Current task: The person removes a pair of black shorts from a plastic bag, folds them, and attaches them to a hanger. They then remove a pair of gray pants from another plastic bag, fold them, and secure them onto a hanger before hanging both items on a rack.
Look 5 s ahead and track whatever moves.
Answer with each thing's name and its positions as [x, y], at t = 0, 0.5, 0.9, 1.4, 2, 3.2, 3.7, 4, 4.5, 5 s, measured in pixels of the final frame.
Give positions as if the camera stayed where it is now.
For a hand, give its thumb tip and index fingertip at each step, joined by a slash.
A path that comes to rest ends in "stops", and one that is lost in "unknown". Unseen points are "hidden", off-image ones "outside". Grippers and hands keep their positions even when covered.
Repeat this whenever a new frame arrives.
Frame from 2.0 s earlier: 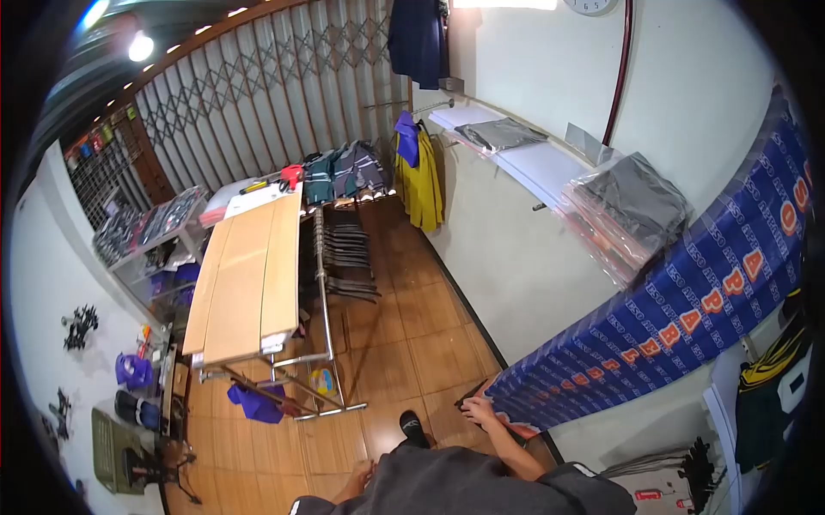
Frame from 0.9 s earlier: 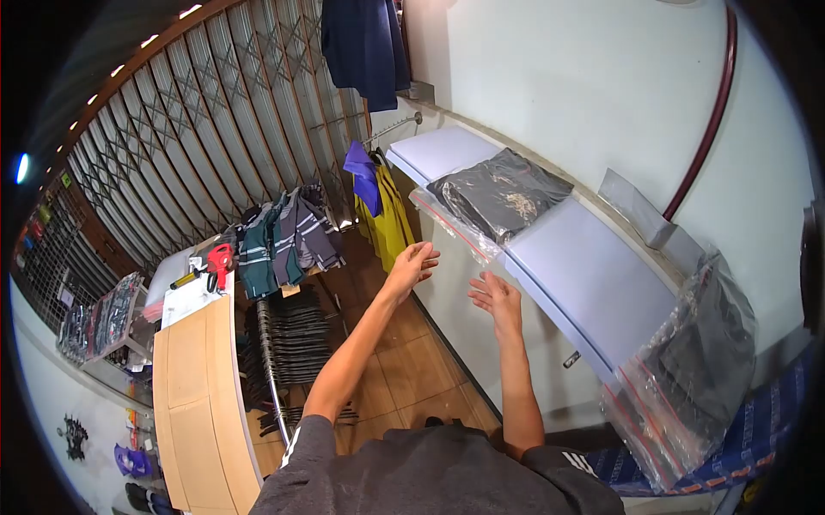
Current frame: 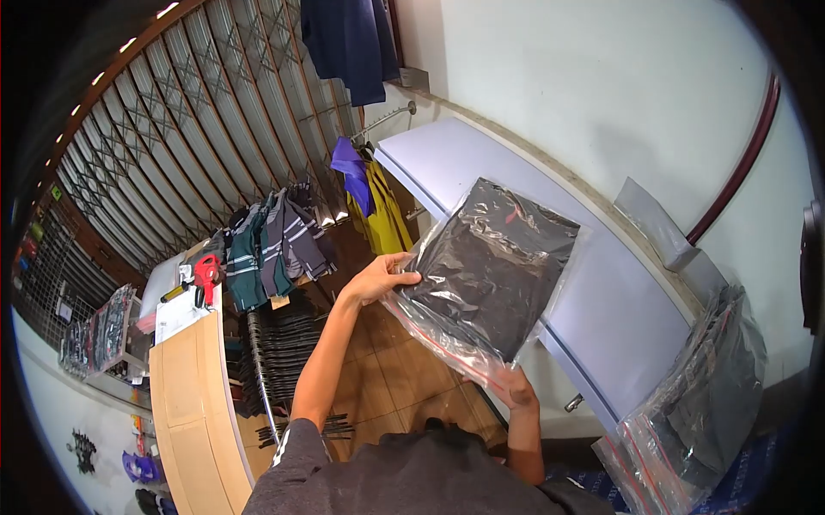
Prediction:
black shorts: [490, 268] [425, 319] [302, 454] outside [207, 509] [181, 465] stops
clear plastic zip bag: [482, 283] [420, 336] [309, 461] outside [213, 514] [191, 468] [188, 473] [194, 472] stops
left hand: [416, 277]/[422, 261] [357, 369]/[361, 310] [278, 504]/[259, 461] outside outside [178, 500]/[169, 484] [183, 511]/[170, 498] outside/[204, 514] stops
right hand: [498, 370]/[483, 351] [458, 365]/[474, 325] [338, 472]/[323, 433] outside outside/[221, 495] [218, 497]/[222, 488] outside/[231, 513] stops

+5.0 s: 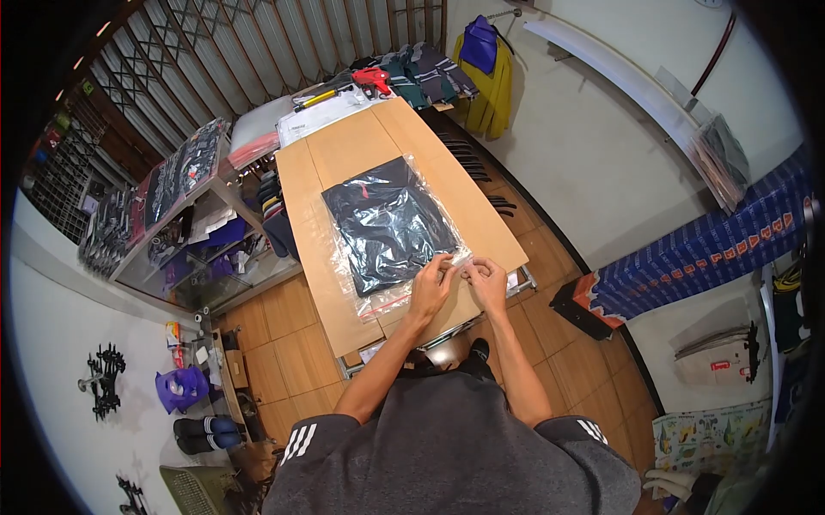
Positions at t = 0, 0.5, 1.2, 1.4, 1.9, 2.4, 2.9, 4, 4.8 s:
left hand: [454, 268]/[450, 257] [461, 268]/[458, 261] [456, 259]/[453, 256] [455, 266]/[454, 258] [438, 268]/[434, 257] [421, 271]/[415, 259] [407, 288]/[402, 276] [341, 243]/[329, 233] [374, 254]/[359, 238]
right hand: [467, 265]/[469, 262] [468, 263]/[467, 263] [470, 265]/[472, 269] [467, 267]/[470, 270] [463, 271]/[466, 272] [450, 280]/[454, 283] [438, 289]/[442, 291] [439, 292]/[443, 293] [416, 292]/[417, 272]

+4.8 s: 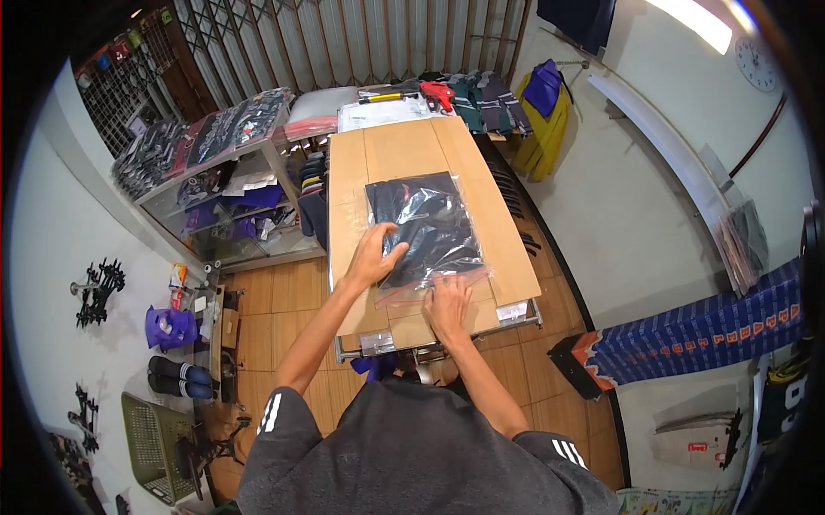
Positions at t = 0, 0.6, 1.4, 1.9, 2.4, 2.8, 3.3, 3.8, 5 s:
black shorts: [423, 229] [426, 229] [431, 265] [433, 268] [427, 263] [447, 256] stops
clear plastic zip bag: [425, 238] [430, 239] [429, 242] [428, 245] [418, 186] [393, 115] [218, 250] [202, 326] [240, 177]
left hand: [404, 246]/[394, 229] [395, 207]/[371, 183] [393, 203]/[368, 186] [372, 181]/[368, 184] [374, 102]/[374, 104] [325, 57]/[327, 59] [145, 293]/[147, 289] [129, 319]/[135, 318] [197, 152]/[202, 154]
right hand: [432, 294]/[437, 275] [431, 287]/[432, 264] [437, 323]/[440, 314] [437, 323]/[451, 296] [438, 325]/[452, 296] [438, 328]/[452, 299] [311, 291]/[324, 265] [218, 280]/[220, 283] [272, 139]/[270, 147]

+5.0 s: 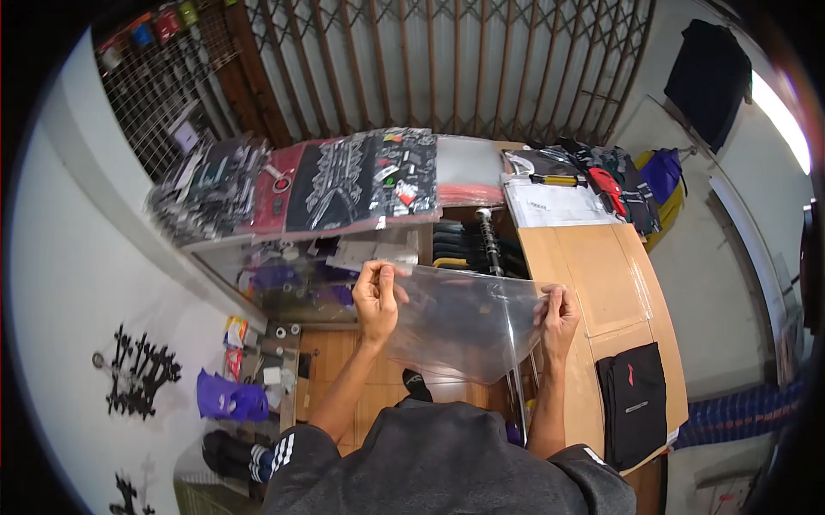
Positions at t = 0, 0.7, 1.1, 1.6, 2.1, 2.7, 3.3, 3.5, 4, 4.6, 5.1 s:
clear plastic zip bag: [464, 319] [497, 215] [486, 175] [463, 173] [464, 162] [462, 165] stops
left hand: [388, 267]/[395, 270] [451, 147]/[453, 152] [453, 104]/[454, 109] [439, 114]/[439, 118] [453, 129]/[446, 121] [468, 211]/[464, 190] [464, 212]/[465, 190] [474, 205]/[477, 183] [421, 319]/[429, 305] [471, 435]/[487, 414] outside
right hand: [555, 289]/[542, 296] [565, 183]/[557, 195] [539, 118]/[539, 131] [483, 145]/[492, 139] [485, 157]/[486, 154] [478, 174]/[483, 167] [479, 186]/[489, 178] [475, 210]/[486, 204] [470, 355]/[476, 359] [476, 481]/[481, 481] outside

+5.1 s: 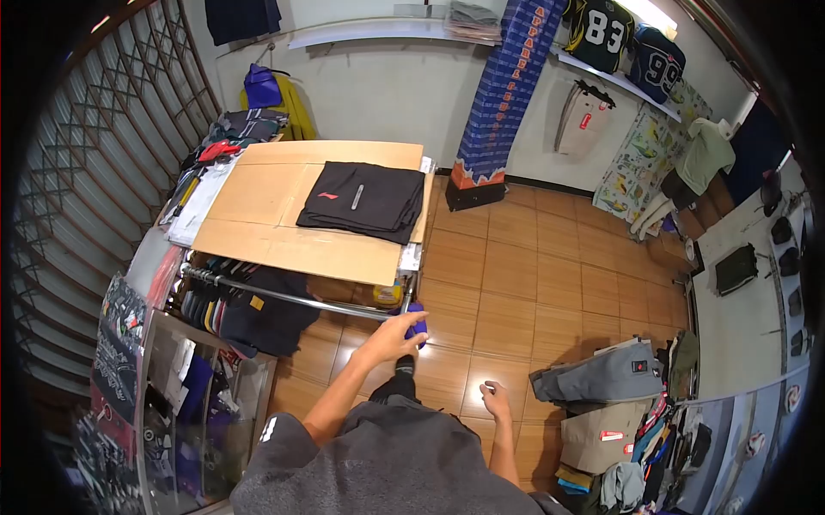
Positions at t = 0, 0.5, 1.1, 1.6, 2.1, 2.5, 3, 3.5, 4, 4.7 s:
black shorts: [362, 201] [362, 201] [362, 201] [358, 209] [345, 214] [333, 199] [330, 202] [334, 180] [368, 185] [371, 180]
left hand: [426, 336]/[425, 313] [428, 208]/[411, 189] [436, 204]/[407, 189] [431, 175]/[400, 182] [390, 191]/[360, 212] [329, 205]/[307, 207] [304, 210]/[294, 212] [353, 181]/[349, 184] [420, 191]/[411, 195] [410, 196]/[385, 198]
right hand: [479, 386]/[485, 381] [505, 293]/[508, 290] [463, 189]/[460, 186] [394, 148]/[381, 135] [364, 178]/[353, 165] [381, 189]/[366, 173] [378, 186]/[363, 175] [377, 167]/[369, 161] [429, 156]/[427, 148] [406, 187]/[393, 170]

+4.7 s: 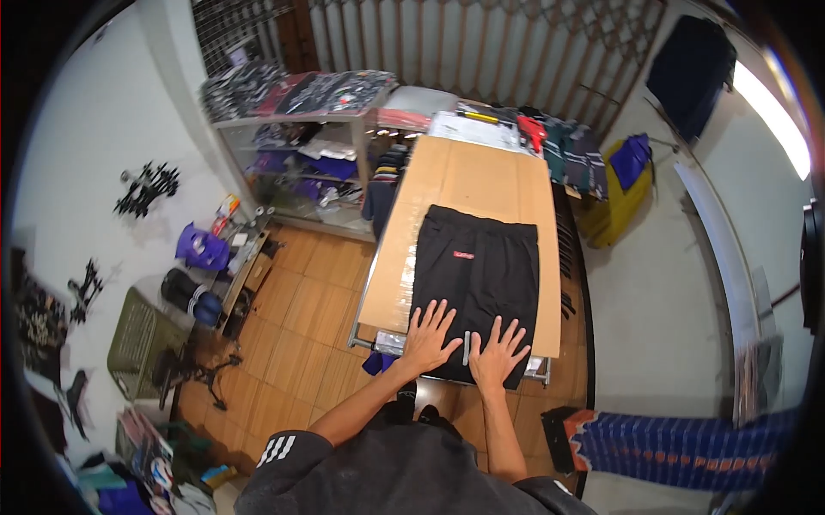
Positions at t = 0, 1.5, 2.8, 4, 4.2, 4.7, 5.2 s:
black clip hanger: hidden [89, 304] [89, 304] [146, 344] [182, 381] [252, 450] [352, 448]
left hand: [459, 341]/[452, 310] [171, 417]/[177, 424] [81, 331]/[79, 334] [126, 349]/[129, 349] [155, 368]/[158, 370] [221, 407]/[223, 402] [324, 385]/[331, 382]
right hand: [476, 336]/[502, 320] [203, 386]/[202, 381] [96, 280]/[104, 274] [166, 336]/[170, 335] [213, 395]/[213, 393] [292, 498]/[289, 495] [378, 505]/[384, 501]

